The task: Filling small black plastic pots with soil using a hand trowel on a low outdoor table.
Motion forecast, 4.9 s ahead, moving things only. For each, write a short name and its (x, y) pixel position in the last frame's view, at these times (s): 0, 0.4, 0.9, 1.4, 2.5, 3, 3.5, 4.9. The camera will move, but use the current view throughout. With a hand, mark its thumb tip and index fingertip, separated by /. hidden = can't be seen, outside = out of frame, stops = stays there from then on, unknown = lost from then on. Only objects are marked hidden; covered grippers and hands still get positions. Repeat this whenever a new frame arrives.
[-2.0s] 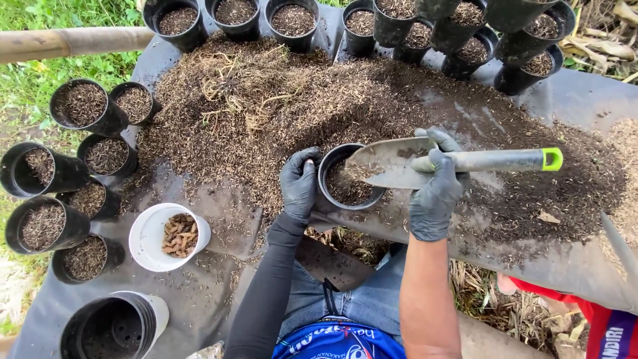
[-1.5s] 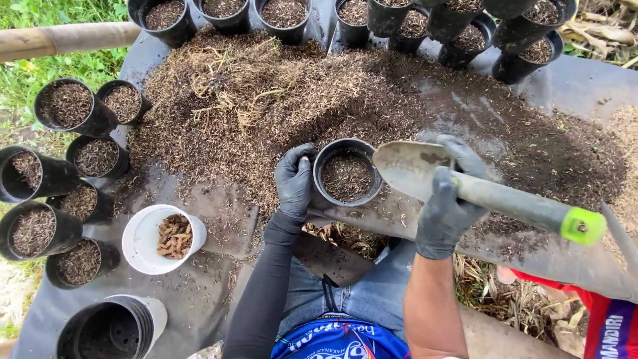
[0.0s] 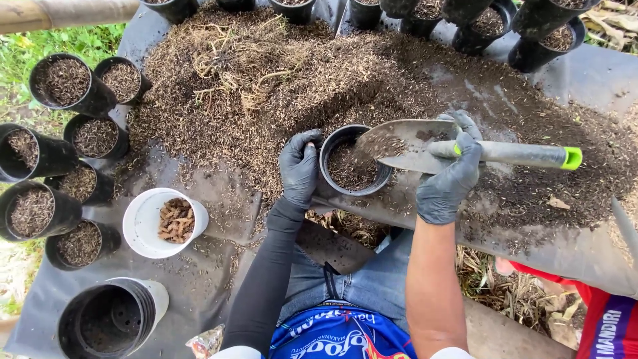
metal hand trowel with grey and green handle: (461, 151) (460, 150) (485, 177) (457, 181) (482, 175) (445, 148) (463, 152) (467, 177)
small black plastic pot with soil: (356, 161) (356, 161) (356, 161) (356, 162) (343, 164) (355, 165) stops
left hand: (313, 142)/(320, 137) (311, 143)/(320, 139) (312, 143)/(320, 136) (336, 170)/(321, 149) (322, 166)/(317, 135) (317, 148)/(330, 135) (317, 143)/(326, 132) (320, 147)/(326, 138)
right hand: (459, 138)/(459, 115) (444, 136)/(451, 110) (469, 161)/(488, 136) (461, 150)/(465, 151) (496, 144)/(491, 148) (471, 137)/(449, 134) (489, 137)/(466, 131) (469, 138)/(470, 130)

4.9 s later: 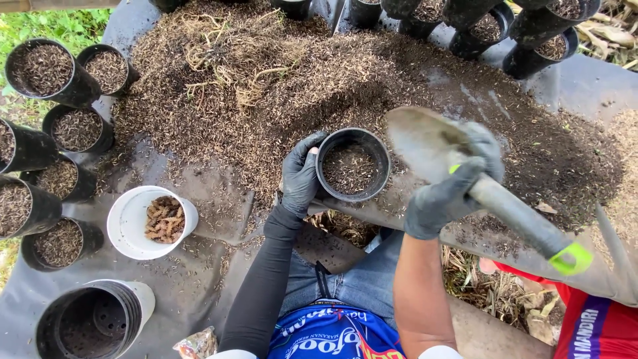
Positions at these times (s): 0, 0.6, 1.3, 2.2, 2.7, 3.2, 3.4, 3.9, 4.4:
metal hand trowel with grey and green handle: (469, 182) (439, 145) (458, 154) (480, 172) (459, 186) (418, 176) (411, 173) (487, 162) (441, 144)
right hand: (472, 143)/(473, 135) (455, 130)/(437, 137) (474, 135)/(466, 131) (488, 135)/(492, 139) (450, 151)/(446, 151) (395, 150)/(400, 151) (385, 146)/(391, 148) (488, 130)/(485, 128) (464, 130)/(448, 123)

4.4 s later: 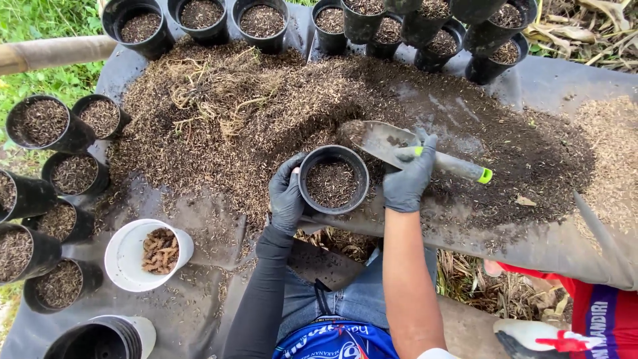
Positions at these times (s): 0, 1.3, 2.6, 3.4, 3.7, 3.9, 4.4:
metal hand trowel with grey and green handle: (417, 152) (441, 176) (437, 159) (416, 179) (444, 194) (436, 167) (419, 152)
right hand: (435, 136)/(420, 131) (425, 153)/(423, 152) (461, 144)/(443, 135) (417, 149)/(417, 148) (459, 174)/(454, 161) (443, 134)/(437, 143) (439, 138)/(421, 133)

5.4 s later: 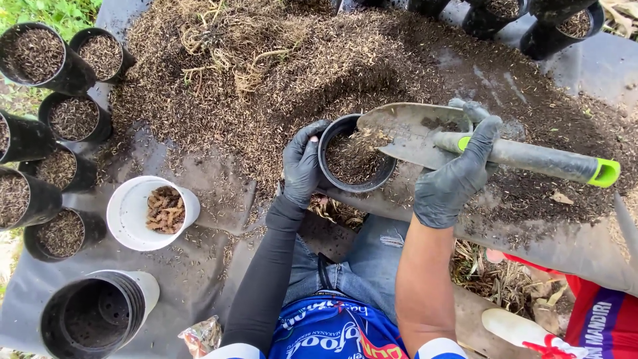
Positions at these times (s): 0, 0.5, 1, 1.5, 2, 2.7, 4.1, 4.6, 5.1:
metal hand trowel with grey and green handle: (469, 145) (488, 178) (479, 169) (441, 132) (474, 141) (453, 145) (470, 136) (446, 138) (479, 165)
right hand: (500, 122)/(486, 113) (494, 148)/(485, 133) (497, 147)/(481, 139) (455, 102)/(434, 118) (504, 126)/(480, 117) (474, 118)/(470, 131) (503, 124)/(478, 113) (461, 117)/(452, 120) (491, 125)/(489, 125)

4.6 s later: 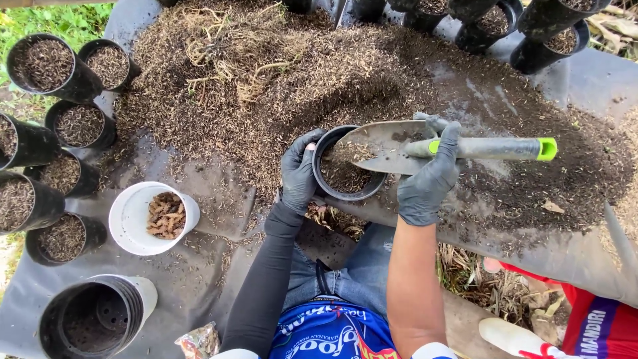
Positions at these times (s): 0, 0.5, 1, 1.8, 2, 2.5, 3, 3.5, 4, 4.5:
metal hand trowel with grey and green handle: (439, 148) (469, 173) (437, 147) (467, 155) (475, 159) (479, 180) (439, 177) (501, 196) (437, 142) (467, 155)
right hand: (452, 128)/(444, 131) (478, 136)/(477, 136) (463, 127)/(437, 128) (484, 143)/(472, 140) (491, 139)/(488, 143) (457, 145)/(456, 158) (417, 145)/(414, 154) (509, 165)/(485, 174) (444, 116)/(427, 127) (496, 141)/(479, 139)

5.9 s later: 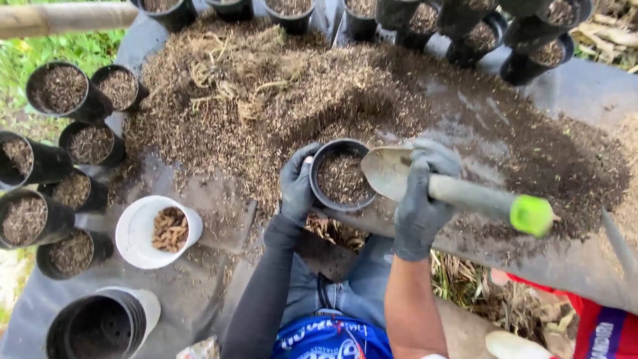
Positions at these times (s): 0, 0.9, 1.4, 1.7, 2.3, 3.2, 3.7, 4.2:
metal hand trowel with grey and green handle: (434, 186) (433, 155) (462, 175) (461, 197) (455, 224) (462, 197) stops
left hand: (310, 155)/(320, 144) (309, 155)/(317, 147) (310, 155)/(317, 147) (309, 155)/(316, 148) (308, 155)/(316, 147) (301, 164)/(315, 144) (310, 171)/(318, 147) (310, 169)/(317, 149)
right hand: (419, 155)/(415, 163) (448, 137)/(432, 130) (493, 159)/(473, 154) (481, 176)/(465, 179) (472, 207)/(460, 203) (472, 183)/(463, 185) (488, 217)/(484, 195) (523, 233)/(541, 215)

